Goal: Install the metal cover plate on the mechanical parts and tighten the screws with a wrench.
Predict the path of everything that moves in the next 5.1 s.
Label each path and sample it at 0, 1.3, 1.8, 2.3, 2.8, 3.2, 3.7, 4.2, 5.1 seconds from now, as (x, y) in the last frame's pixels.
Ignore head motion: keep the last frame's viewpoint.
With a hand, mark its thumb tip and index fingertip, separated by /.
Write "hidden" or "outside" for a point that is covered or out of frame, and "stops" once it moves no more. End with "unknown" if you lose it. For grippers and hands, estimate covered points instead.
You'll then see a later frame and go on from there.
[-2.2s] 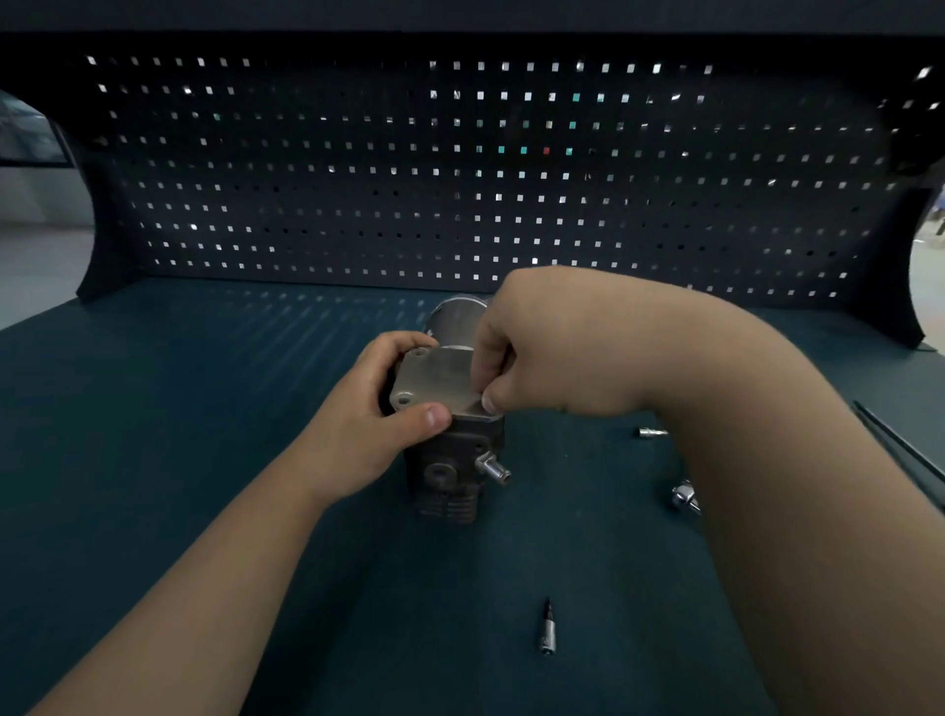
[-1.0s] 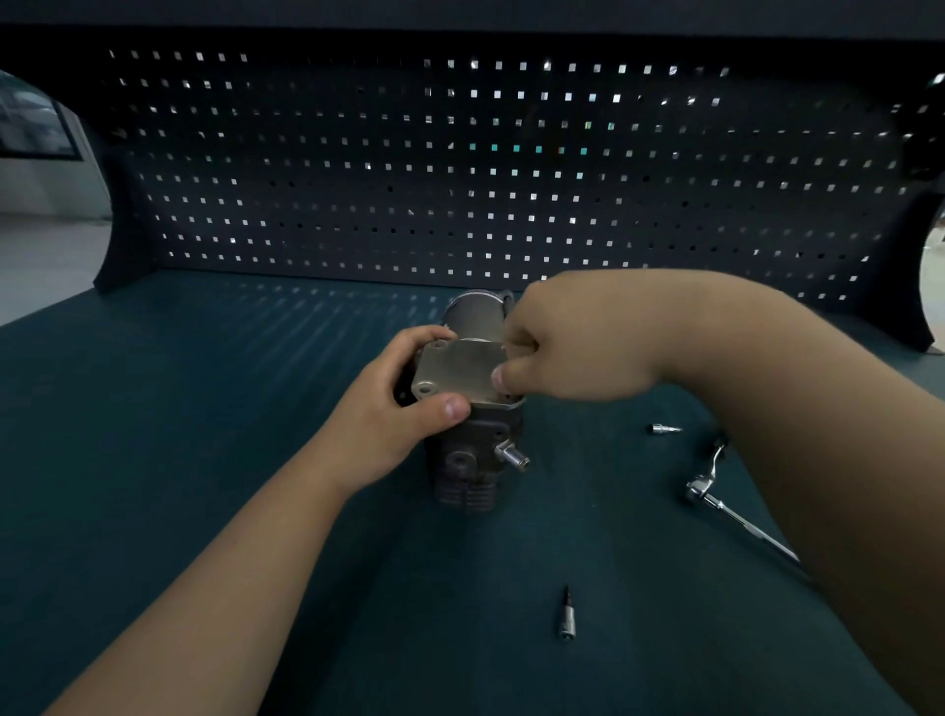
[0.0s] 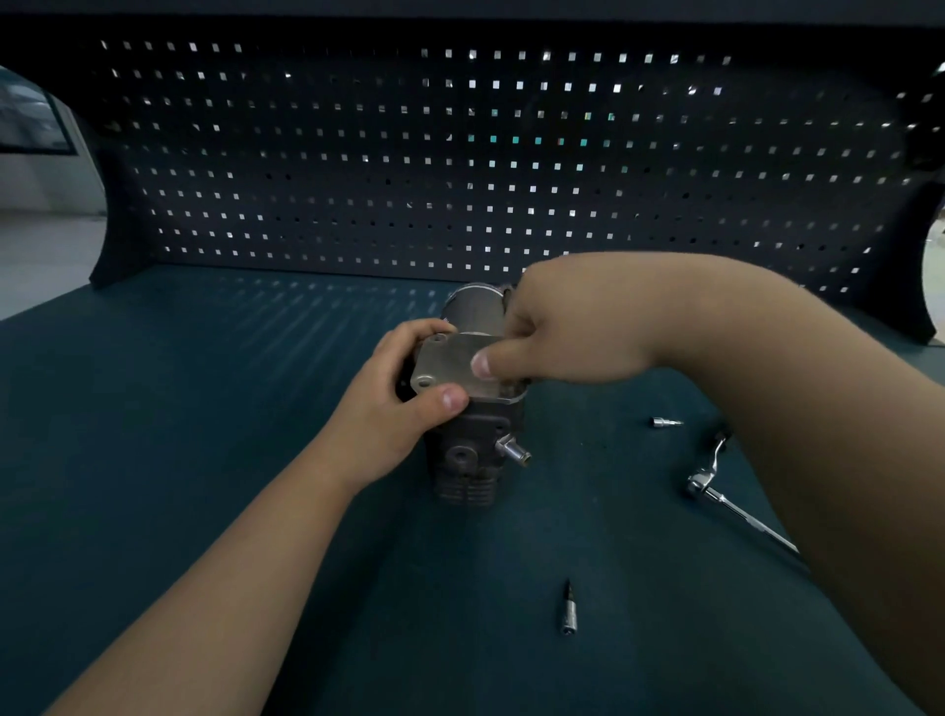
grey metal compressor body: (471, 421) (484, 423) (475, 423) (462, 409) (491, 412) (491, 412) (491, 412) (472, 391) (455, 392)
short socket-head screw: hidden hidden hidden hidden hidden hidden hidden (548, 358) (512, 342)
left hand: (464, 389)/(458, 334) (466, 403)/(461, 334) (462, 403)/(460, 333) (446, 186)/(453, 205) (595, 315)/(602, 330) (570, 296)/(611, 306) (436, 368)/(394, 279) (459, 407)/(442, 300) (449, 402)/(443, 321)
right hand: (463, 359)/(545, 369) (479, 363)/(547, 361) (463, 349)/(541, 369) (502, 296)/(466, 295) (562, 326)/(542, 292) (569, 348)/(564, 325) (542, 346)/(540, 337) (535, 327)/(522, 316) (507, 324)/(505, 321)

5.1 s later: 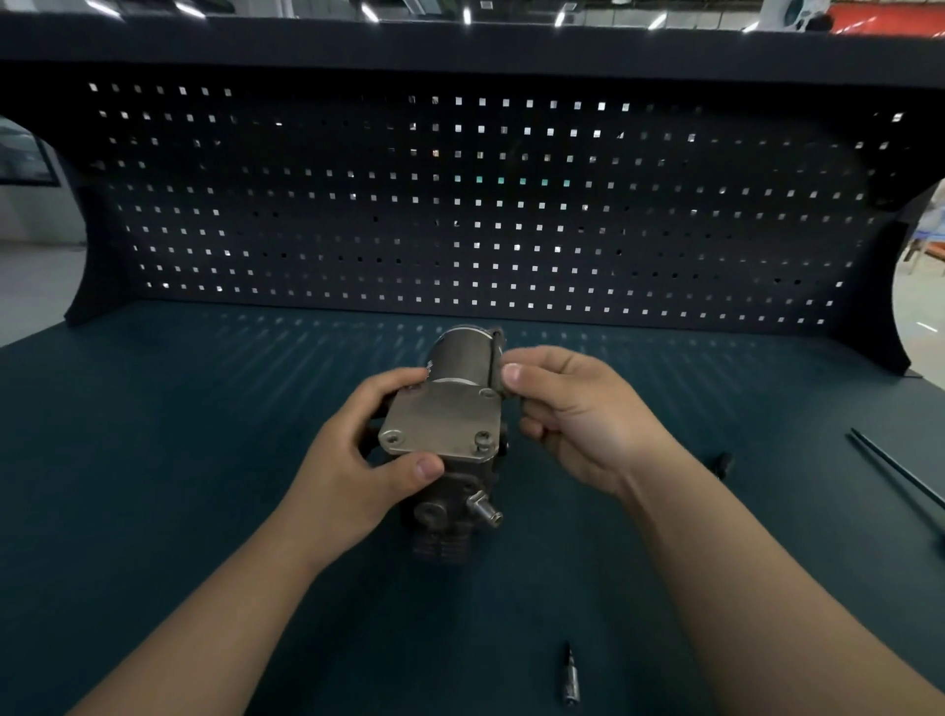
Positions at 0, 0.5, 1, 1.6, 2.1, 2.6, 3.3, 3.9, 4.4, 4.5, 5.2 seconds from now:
grey metal compressor body: (449, 461) (447, 464) (444, 469) (442, 469) (442, 469) (439, 469) (428, 470) (427, 473) (425, 475) (430, 473) (437, 470)
short socket-head screw: (504, 391) (480, 383) (485, 383) hidden hidden (486, 391) (486, 391) hidden hidden hidden hidden
left hand: (441, 463)/(433, 372) (443, 462)/(430, 374) (446, 458)/(431, 373) (437, 462)/(431, 375) (436, 465)/(429, 376) (439, 466)/(428, 375) (441, 465)/(415, 363) (443, 461)/(416, 383) (442, 466)/(406, 388) stops
right hand: (499, 371)/(497, 369) (464, 380)/(465, 388) (484, 378)/(462, 389) (466, 373)/(504, 382) (481, 380)/(491, 393) (476, 271)/(479, 316) (402, 322)/(423, 363) (387, 377)/(411, 377) (407, 376)/(406, 384) (402, 376)/(404, 381) (399, 381)/(397, 384)

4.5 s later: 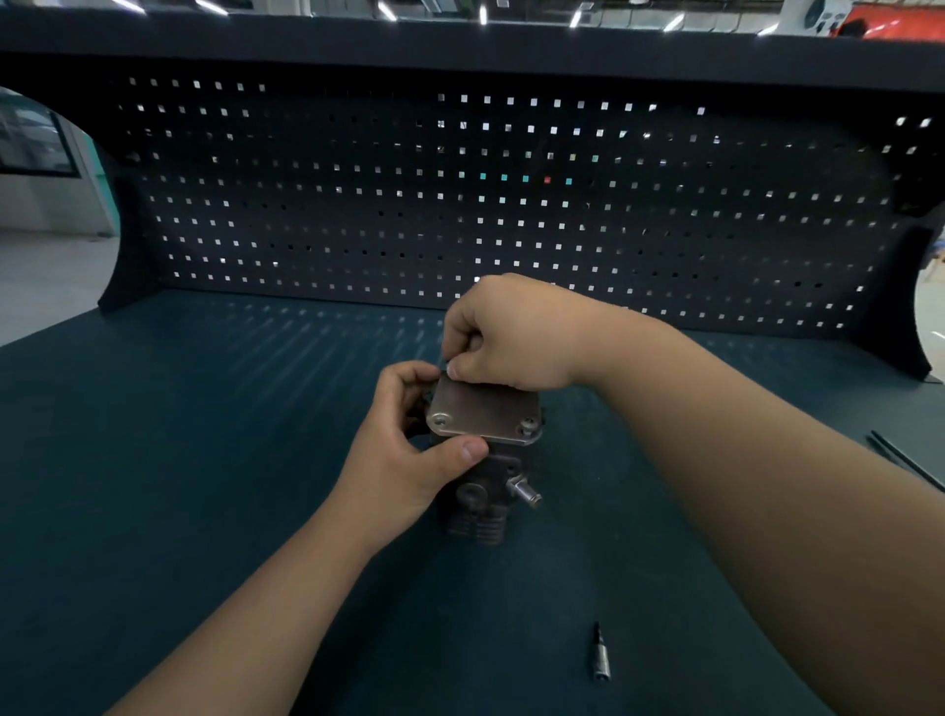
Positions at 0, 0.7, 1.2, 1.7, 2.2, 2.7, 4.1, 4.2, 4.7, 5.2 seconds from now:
grey metal compressor body: (486, 450) (486, 450) (485, 450) (485, 450) (486, 450) (485, 450) (485, 461) (484, 463) (484, 474) (484, 482)
square metal cover plate: (486, 409) (486, 408) (486, 408) (487, 409) (486, 407) (486, 408) (486, 422) (486, 426) (493, 433) hidden
right hand: (444, 363)/(447, 368) (441, 368)/(439, 371) (443, 355)/(464, 358) (434, 367)/(455, 373) (430, 358)/(475, 363) (422, 351)/(466, 353) (429, 401)/(425, 401) (425, 407)/(425, 409) (430, 412)/(417, 415) (431, 385)/(458, 396)

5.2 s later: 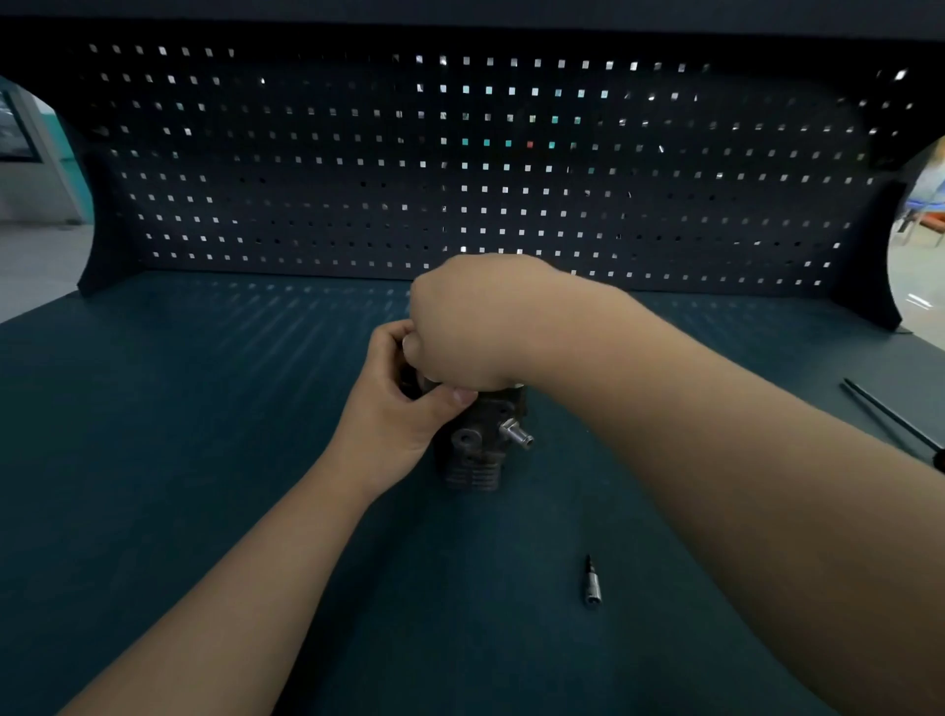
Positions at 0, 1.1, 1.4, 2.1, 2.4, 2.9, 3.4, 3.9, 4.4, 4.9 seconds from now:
grey metal compressor body: (478, 428) (484, 400) (487, 401) (483, 400) (484, 400) (487, 402) stops
black-handled ratchet wrench: hidden (714, 441) (717, 454) (730, 397) (733, 394) (606, 559) (662, 537) (704, 517) (691, 499) (725, 490)
chrome extension bar with bit: hidden (750, 495) (755, 525) (661, 406) (666, 421) (711, 478) stops
black-tipped bit socket: (591, 583) (591, 583) (591, 583) (591, 583) (591, 583) (601, 539) (611, 500) (620, 465) (660, 414) (676, 414)
left hand: (471, 395)/(436, 334) (463, 386)/(436, 335) (470, 383)/(442, 336) (464, 385)/(434, 336) (466, 385)/(434, 336) (468, 382)/(437, 332) (466, 379)/(454, 313) (469, 380)/(465, 324) stops
right hand: (424, 338)/(450, 345) (714, 439)/(709, 417) (710, 458)/(709, 462) (706, 396)/(719, 385) (719, 389)/(716, 375) (581, 603)/(623, 573) (609, 533)/(627, 546) (634, 465)/(627, 477) (665, 433)/(637, 411) (677, 406)/(673, 407)

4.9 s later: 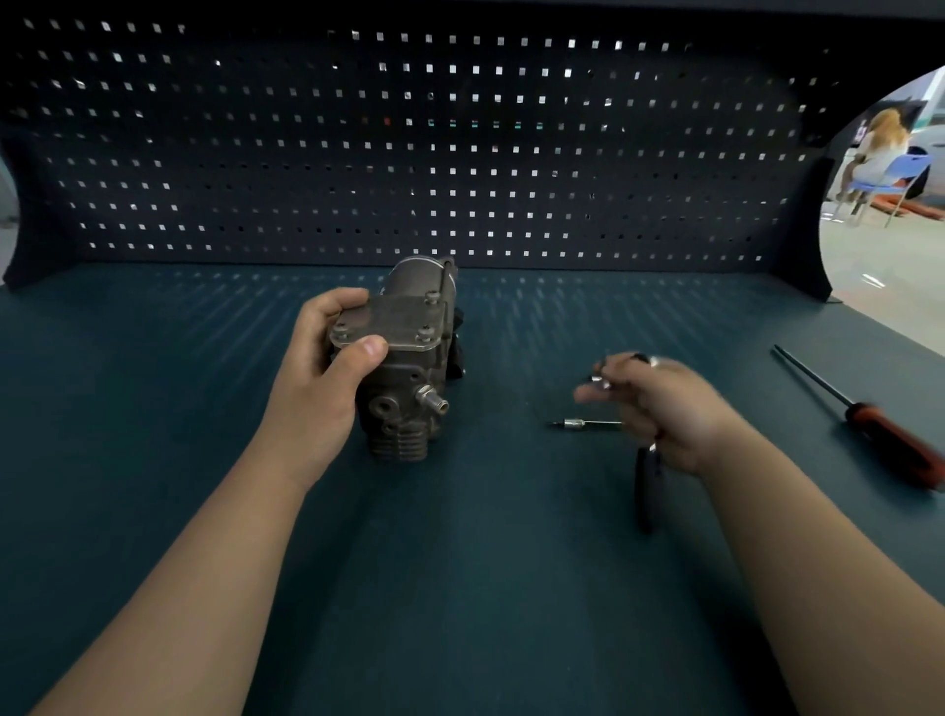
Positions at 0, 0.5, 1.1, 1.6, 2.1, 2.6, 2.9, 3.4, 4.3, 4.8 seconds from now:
grey metal compressor body: (403, 369) (407, 368) (399, 366) (395, 366) (389, 368) (389, 368) (389, 368) (389, 368) (415, 368) (424, 364)
square metal cover plate: (391, 320) (391, 319) (392, 320) (393, 321) (398, 329) (398, 329) (398, 329) (398, 329) (419, 327) (408, 327)
black-handled ratchet wrench: (647, 449) (659, 383) (668, 355) (498, 339) (471, 343) (481, 329) (477, 310) (477, 316) (441, 256) (541, 278)
black-tipped bit socket: (601, 379) hidden hidden hidden hidden hidden hidden hidden (655, 401) (655, 401)
silver bit socket: (603, 379) (603, 379) (571, 366) (409, 294) (373, 291) (372, 291) (369, 295) (368, 293) hidden hidden
left hand: (376, 346)/(377, 295) (375, 346)/(378, 297) (378, 344)/(376, 296) (374, 344)/(384, 324) (377, 312)/(390, 328) (378, 312)/(392, 325) (378, 313)/(392, 327) (371, 314)/(387, 330) (379, 320)/(415, 321) (454, 324)/(417, 337)
right hand: (603, 371)/(598, 373) (651, 398)/(658, 409) (599, 371)/(586, 369) (413, 256)/(428, 278) (376, 241)/(392, 286) (414, 253)/(384, 278) (395, 245)/(381, 280) (381, 262)/(385, 298) (419, 270)/(408, 278) (419, 273)/(458, 287)

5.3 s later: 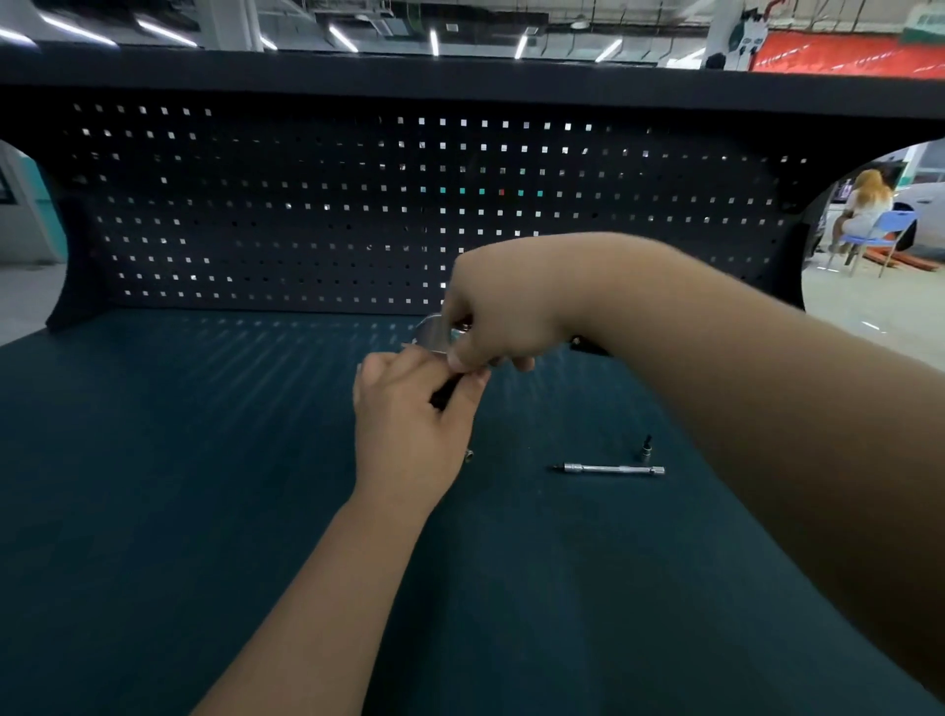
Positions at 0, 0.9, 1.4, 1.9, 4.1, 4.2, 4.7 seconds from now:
grey metal compressor body: (444, 402) (434, 429) (439, 418) (441, 423) (450, 421) (455, 401) (455, 376)
black-handled ratchet wrench: (561, 343) (437, 395) (521, 338) (486, 378) (460, 379) (506, 348) (513, 324)
left hand: (479, 365)/(469, 387) (437, 376)/(437, 385) (434, 372)/(431, 383) (449, 365)/(458, 396) (421, 354)/(414, 362) (431, 345)/(420, 367) (433, 341)/(426, 368)
right hand: (456, 359)/(482, 363) (381, 324)/(444, 343) (419, 357)/(452, 351) (392, 343)/(461, 350) (392, 339)/(438, 347) (408, 332)/(458, 333) (408, 325)/(459, 321)

